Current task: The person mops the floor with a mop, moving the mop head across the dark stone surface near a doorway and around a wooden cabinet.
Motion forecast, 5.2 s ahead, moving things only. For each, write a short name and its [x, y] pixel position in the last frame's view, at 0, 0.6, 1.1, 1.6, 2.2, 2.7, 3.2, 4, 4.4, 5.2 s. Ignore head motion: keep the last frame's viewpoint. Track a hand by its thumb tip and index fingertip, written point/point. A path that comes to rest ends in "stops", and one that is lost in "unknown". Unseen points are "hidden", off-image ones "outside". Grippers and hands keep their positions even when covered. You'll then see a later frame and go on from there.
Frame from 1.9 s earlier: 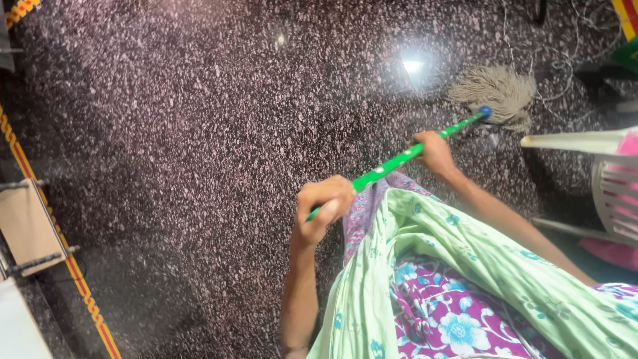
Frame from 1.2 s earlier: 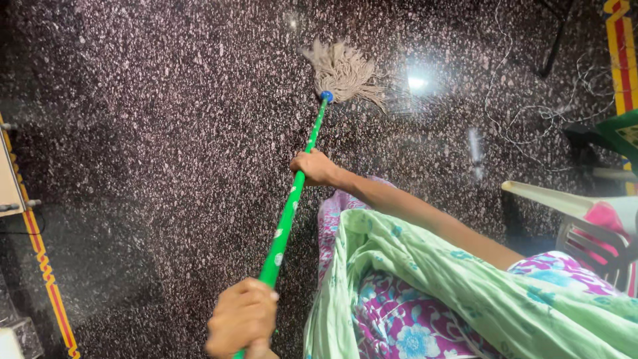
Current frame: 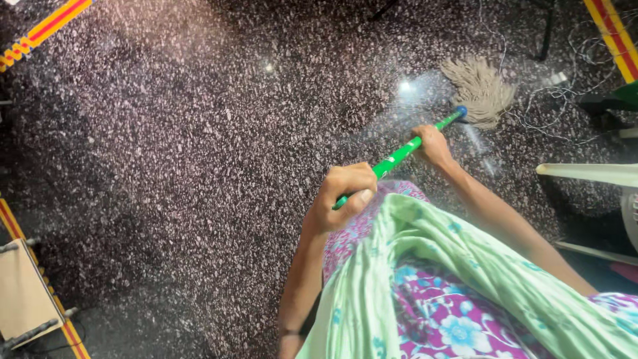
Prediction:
string mop with green handle: [419, 141] [298, 140] [323, 84] [423, 22] [362, 17] [179, 40] [130, 46] outside outside outside
left hand: [366, 200]/[365, 198] [295, 284]/[279, 278] [241, 163]/[246, 166] [396, 50]/[394, 52] [275, 8]/[278, 17] [59, 77]/[48, 72] [12, 60]/outside outside outside [119, 16]/outside
right hand: [412, 148]/[414, 143] [296, 162]/[298, 157] [324, 118]/[325, 112] [415, 53]/[414, 48] [368, 60]/[370, 55] [215, 73]/[224, 74] [185, 98]/[183, 94] outside outside [239, 34]/[249, 31]

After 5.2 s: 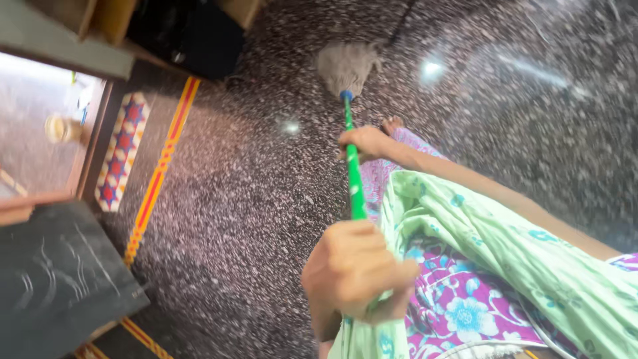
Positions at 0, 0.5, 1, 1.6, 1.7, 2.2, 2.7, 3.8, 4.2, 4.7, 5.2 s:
string mop with green handle: [352, 155] [421, 186] outside outside outside outside outside [517, 212] [579, 236] outside outside
left hand: [406, 285]/[409, 273] [378, 335]/[382, 327] outside outside outside outside outside outside outside outside outside
right hand: [344, 157]/[348, 148] [398, 191]/[399, 184] [564, 150]/[569, 150] outside outside outside outside [452, 191]/[457, 186] [506, 209]/[510, 203] outside [637, 283]/outside

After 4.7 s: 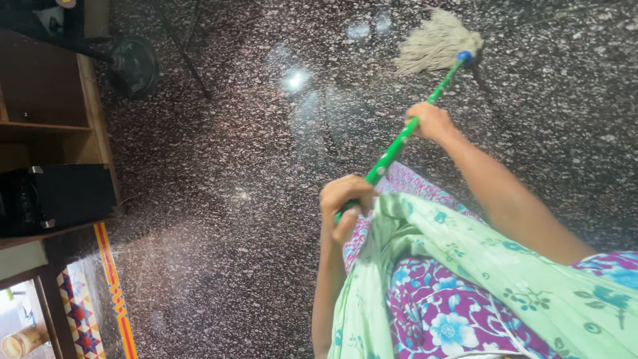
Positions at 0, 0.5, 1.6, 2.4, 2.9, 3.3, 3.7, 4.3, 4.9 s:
string mop with green handle: [413, 124] [401, 168] [372, 277] [431, 324] outside outside outside outside outside
left hand: [357, 210]/[374, 195] [348, 292]/[361, 278] outside outside outside outside outside outside outside
right hand: [412, 130]/[411, 124] [393, 150]/[400, 152] [367, 240]/[368, 238] [413, 268]/[422, 271] [300, 332]/[308, 331] [322, 358]/[321, 358] [401, 349]/[402, 346] [462, 352]/[470, 357] outside

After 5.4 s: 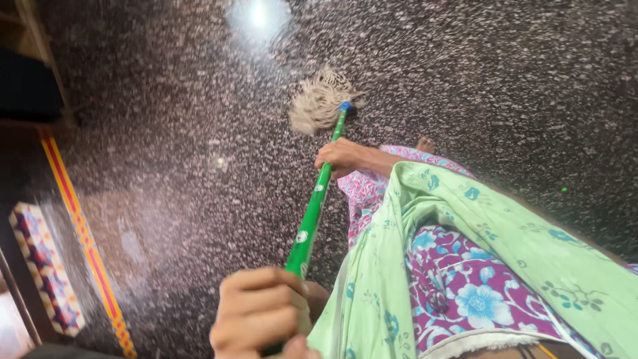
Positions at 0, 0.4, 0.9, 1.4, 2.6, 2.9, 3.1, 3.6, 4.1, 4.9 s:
string mop with green handle: [326, 172] [434, 98] [599, 61] outside outside outside outside outside outside outside
left hand: [305, 330]/[298, 333] [427, 163]/[433, 161] outside outside outside outside outside outside outside outside
right hand: [327, 176]/[326, 170] [411, 114]/[413, 111] [524, 85]/[531, 94] [595, 116]/[595, 104] outside outside outside outside outside outside

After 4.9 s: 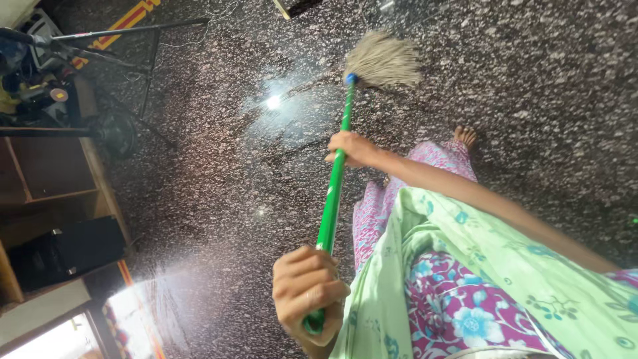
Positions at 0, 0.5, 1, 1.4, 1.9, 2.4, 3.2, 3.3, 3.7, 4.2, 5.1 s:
string mop with green handle: [340, 158] [353, 127] [512, 8] outside [552, 120] [500, 270] outside outside outside outside outside
left hand: [341, 305]/[339, 291] [267, 229]/[256, 227] [444, 57]/[442, 45] [637, 79]/outside [552, 258]/[575, 256] outside outside outside outside outside outside
right hand: [329, 156]/[340, 153] [352, 144]/[350, 142] [475, 38]/[484, 40] [602, 26]/[609, 28] [497, 122]/[513, 117] [452, 246]/[448, 236] [603, 186]/[612, 186] outside outside outside [559, 336]/[568, 333]

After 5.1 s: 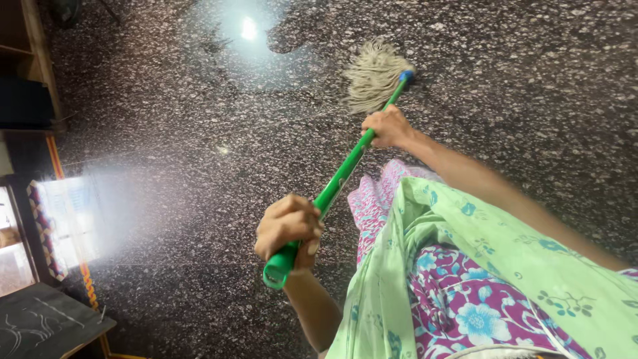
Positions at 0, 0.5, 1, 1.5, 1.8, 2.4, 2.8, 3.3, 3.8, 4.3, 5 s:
string mop with green handle: [369, 137] [515, 159] [475, 183] [297, 180] [223, 184] [225, 203] [297, 196] [366, 234] [251, 254] [150, 276] [220, 283]
left hand: [316, 233]/[313, 233] [482, 251]/[477, 239] [416, 226]/[415, 224] [230, 284]/[232, 278] [181, 288]/[177, 285] [152, 297]/[150, 299] [221, 281]/[220, 279] [296, 313]/[297, 307] outside outside outside
right hand: [363, 137]/[372, 136] [491, 144]/[501, 152] [464, 165]/[471, 167] [319, 160]/[328, 161] [252, 166]/[257, 162] [258, 188]/[261, 184] [323, 174]/[330, 172] [384, 205]/[393, 209] [285, 217]/[292, 222] [198, 240]/[204, 240] [267, 251]/[266, 246]

